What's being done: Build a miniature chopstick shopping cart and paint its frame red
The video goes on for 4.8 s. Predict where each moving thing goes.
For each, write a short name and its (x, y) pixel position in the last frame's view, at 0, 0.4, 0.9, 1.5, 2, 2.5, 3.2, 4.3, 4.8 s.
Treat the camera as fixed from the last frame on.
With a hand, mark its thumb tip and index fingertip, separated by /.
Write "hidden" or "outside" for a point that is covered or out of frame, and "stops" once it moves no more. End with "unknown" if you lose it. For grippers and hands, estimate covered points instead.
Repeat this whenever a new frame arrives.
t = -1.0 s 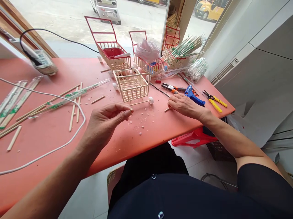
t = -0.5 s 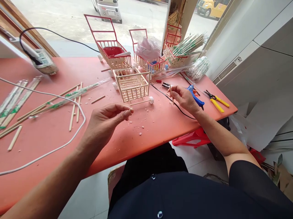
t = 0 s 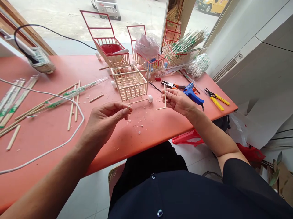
L-shaped chopstick handle piece: (165, 97) (147, 108) (143, 110) (137, 102) (140, 97) (139, 97) stops
short chopstick segment: (130, 109) (128, 107) (129, 109) (122, 103) stops
left hand: (134, 111)/(128, 111) (133, 110)/(126, 109) (132, 108)/(129, 108) (122, 101)/(117, 102) (126, 106)/(122, 105) (127, 107)/(123, 107) (128, 107)/(123, 106) (127, 106)/(118, 98) (127, 106)/(121, 98)
right hand: (161, 92)/(162, 93) (141, 109)/(139, 107) (131, 109)/(135, 114) (146, 100)/(149, 107) (151, 94)/(156, 100) (151, 96)/(155, 101) stops

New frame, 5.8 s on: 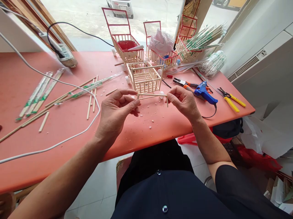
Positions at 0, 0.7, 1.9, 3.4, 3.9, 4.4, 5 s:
right hand: (165, 94)/(169, 99) (166, 92)/(167, 98) (159, 97)/(159, 103) (159, 98)/(159, 104) (163, 95)/(161, 104) stops

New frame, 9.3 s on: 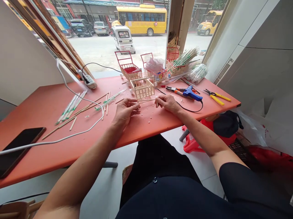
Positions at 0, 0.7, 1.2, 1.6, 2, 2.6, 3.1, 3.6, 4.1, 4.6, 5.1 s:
L-shaped chopstick handle piece: (147, 100) (147, 101) (147, 100) (147, 101) (147, 101) (146, 101) (147, 100) (147, 100) (146, 98) (142, 88) (138, 88)
short chopstick segment: (138, 103) (138, 104) (138, 104) (138, 104) (138, 103) (138, 104) (138, 103) (138, 104) (137, 102) (132, 93) (129, 93)
left hand: (141, 105)/(136, 102) (141, 106)/(136, 102) (141, 106)/(136, 102) (142, 106)/(136, 102) (141, 106)/(136, 102) (141, 106)/(136, 102) (141, 106)/(136, 102) (142, 106)/(136, 102) (140, 104)/(135, 100) (135, 94)/(129, 91) (133, 93)/(126, 92)
right hand: (155, 99)/(155, 104) (154, 98)/(156, 106) (154, 99)/(156, 106) (154, 99)/(156, 106) (153, 98)/(155, 105) (154, 98)/(155, 105) (154, 98)/(155, 105) (154, 98)/(155, 105) (153, 96)/(155, 103) (148, 85)/(152, 95) (147, 85)/(151, 95)

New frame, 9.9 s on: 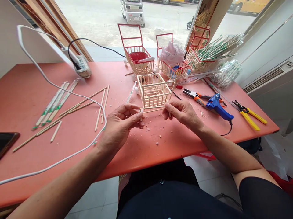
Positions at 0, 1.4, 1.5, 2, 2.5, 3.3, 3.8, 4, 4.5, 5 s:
L-shaped chopstick handle piece: (153, 108) (154, 108) (154, 108) (154, 107) (154, 107) (154, 105) (154, 113) (155, 117) (157, 123) (155, 116)
short chopstick segment: (141, 115) (141, 115) (141, 115) (140, 114) (140, 114) (141, 112) (144, 123) (147, 129) (148, 138) (148, 136)
left hand: (147, 114)/(139, 109) (147, 114)/(139, 110) (146, 114)/(139, 109) (147, 112)/(138, 108) (147, 113)/(138, 109) (145, 108)/(138, 101) (142, 107)/(140, 114) (148, 113)/(145, 119) (153, 131)/(148, 130) (153, 129)/(148, 132)
right hand: (162, 104)/(163, 115) (162, 105)/(163, 117) (162, 105)/(163, 116) (165, 100)/(162, 117) (162, 105)/(162, 116) (164, 103)/(164, 114) (163, 109)/(167, 119) (163, 112)/(169, 121) (160, 118)/(168, 127) (170, 106)/(161, 115)

